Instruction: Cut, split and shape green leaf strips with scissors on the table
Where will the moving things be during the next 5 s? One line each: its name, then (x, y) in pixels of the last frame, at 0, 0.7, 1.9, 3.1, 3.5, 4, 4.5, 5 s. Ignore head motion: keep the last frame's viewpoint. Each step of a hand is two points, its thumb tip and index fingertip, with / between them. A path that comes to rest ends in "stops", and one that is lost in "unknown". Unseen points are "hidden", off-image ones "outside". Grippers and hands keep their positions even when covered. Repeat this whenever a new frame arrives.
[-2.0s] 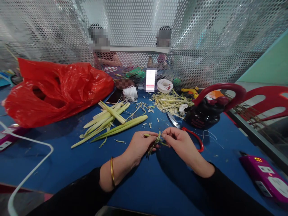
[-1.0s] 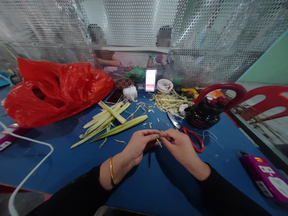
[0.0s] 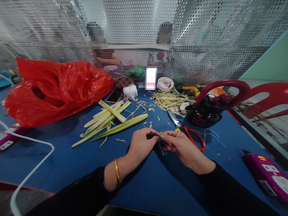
small green leaf-strip figure tied with thread: (160, 138) (159, 140) (157, 139) (157, 141) (157, 142) (156, 145) (153, 147) (154, 152)
left hand: (158, 137)/(160, 137) (164, 134)/(160, 133) (159, 131)/(158, 135) (152, 139)/(154, 143) (152, 139)/(153, 143) (158, 135)/(157, 141) (156, 137)/(154, 141) (156, 144)/(157, 144)
right hand: (160, 134)/(163, 140) (161, 133)/(162, 138) (160, 133)/(161, 139) (161, 134)/(162, 139) (159, 134)/(161, 140) (158, 136)/(159, 142) (160, 144)/(158, 151) (157, 143)/(161, 149)

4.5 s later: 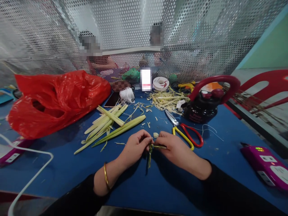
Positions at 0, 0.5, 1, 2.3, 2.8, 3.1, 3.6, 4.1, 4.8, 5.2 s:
small green leaf-strip figure tied with thread: (151, 148) (153, 153) (154, 153) (154, 154) (154, 153) (154, 153) (154, 153) stops
left hand: (153, 138)/(152, 142) (154, 144)/(156, 144) (155, 144)/(155, 143) (154, 142)/(154, 142) (154, 141)/(153, 142) (153, 140)/(153, 141) (154, 140)/(154, 141) (154, 143)/(151, 141) (155, 144)/(154, 137) (156, 146)/(156, 140)
right hand: (158, 145)/(157, 151) (155, 144)/(160, 149) (154, 141)/(159, 147) (157, 141)/(156, 145) (159, 141)/(159, 145) (158, 142)/(155, 144) (157, 142)/(159, 146) (157, 139)/(158, 143) (155, 143)/(155, 139) (156, 143)/(159, 146)

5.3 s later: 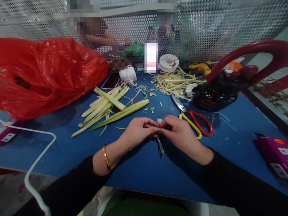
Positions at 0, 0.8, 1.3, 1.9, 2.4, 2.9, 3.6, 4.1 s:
left hand: (159, 130)/(159, 128) (158, 131)/(160, 126) (158, 130)/(159, 123) (157, 128)/(157, 121) (157, 130)/(157, 122) (156, 129)/(150, 126) (153, 131)/(158, 130) (153, 131)/(160, 128)
right hand: (160, 129)/(163, 133) (162, 121)/(164, 126) (162, 125)/(164, 131) (161, 127)/(161, 131) (158, 122)/(160, 125) (156, 126)/(155, 122) (158, 123)/(160, 128) (157, 123)/(159, 119)

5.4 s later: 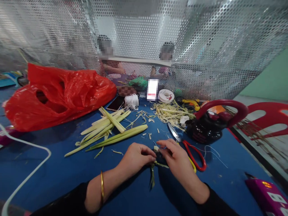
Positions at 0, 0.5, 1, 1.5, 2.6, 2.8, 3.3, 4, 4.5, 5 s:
left hand: (155, 160)/(156, 158) (154, 160)/(156, 159) (155, 160)/(157, 159) (155, 160)/(157, 158) (156, 159)/(154, 157) (156, 159)/(153, 157) (157, 158)/(153, 157) (156, 156)/(153, 154) (154, 157)/(153, 154) (148, 152)/(152, 150)
right hand: (160, 148)/(156, 144) (157, 144)/(158, 148) (161, 143)/(161, 139) (164, 145)/(165, 151) (158, 153)/(153, 154) (158, 153)/(154, 155) (159, 153)/(156, 158) (159, 156)/(159, 163) (159, 155)/(154, 155) (158, 158)/(151, 149)

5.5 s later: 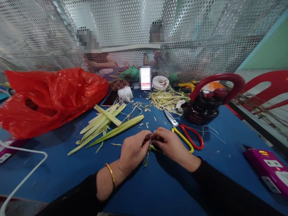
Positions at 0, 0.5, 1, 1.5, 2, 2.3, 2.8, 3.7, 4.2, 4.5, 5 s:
left hand: (147, 141)/(151, 137) (146, 141)/(151, 139) (148, 144)/(151, 141) (146, 145)/(151, 139) (144, 139)/(148, 140) (145, 138)/(147, 140) (150, 138)/(149, 140) (150, 141)/(149, 142) (150, 143)/(150, 142) (152, 143)/(152, 147) (151, 144)/(152, 146)
right hand: (154, 140)/(151, 143) (155, 140)/(150, 141) (159, 136)/(155, 139) (159, 134)/(156, 138) (157, 136)/(154, 140) (156, 139)/(153, 142) (156, 138)/(156, 141) (156, 137)/(158, 141) (154, 138)/(158, 142) (151, 140)/(154, 144) (157, 136)/(149, 136)

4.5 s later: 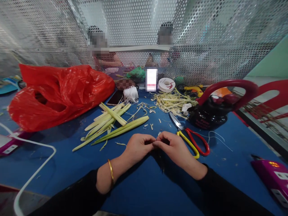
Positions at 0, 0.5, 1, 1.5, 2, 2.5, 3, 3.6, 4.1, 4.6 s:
left hand: (157, 144)/(157, 148) (156, 145)/(157, 148) (157, 143)/(155, 144) (158, 141)/(153, 140) (155, 139)/(156, 140) (155, 138)/(156, 139) (155, 140)/(157, 140) (154, 146)/(159, 141) (156, 139)/(157, 141) (156, 137)/(155, 140)
right hand: (156, 141)/(159, 146) (162, 138)/(154, 138) (161, 138)/(161, 142) (158, 143)/(159, 146) (157, 143)/(157, 146) (156, 143)/(156, 145) (156, 144)/(156, 146) (158, 143)/(157, 146) (161, 140)/(161, 144) (163, 140)/(162, 144)

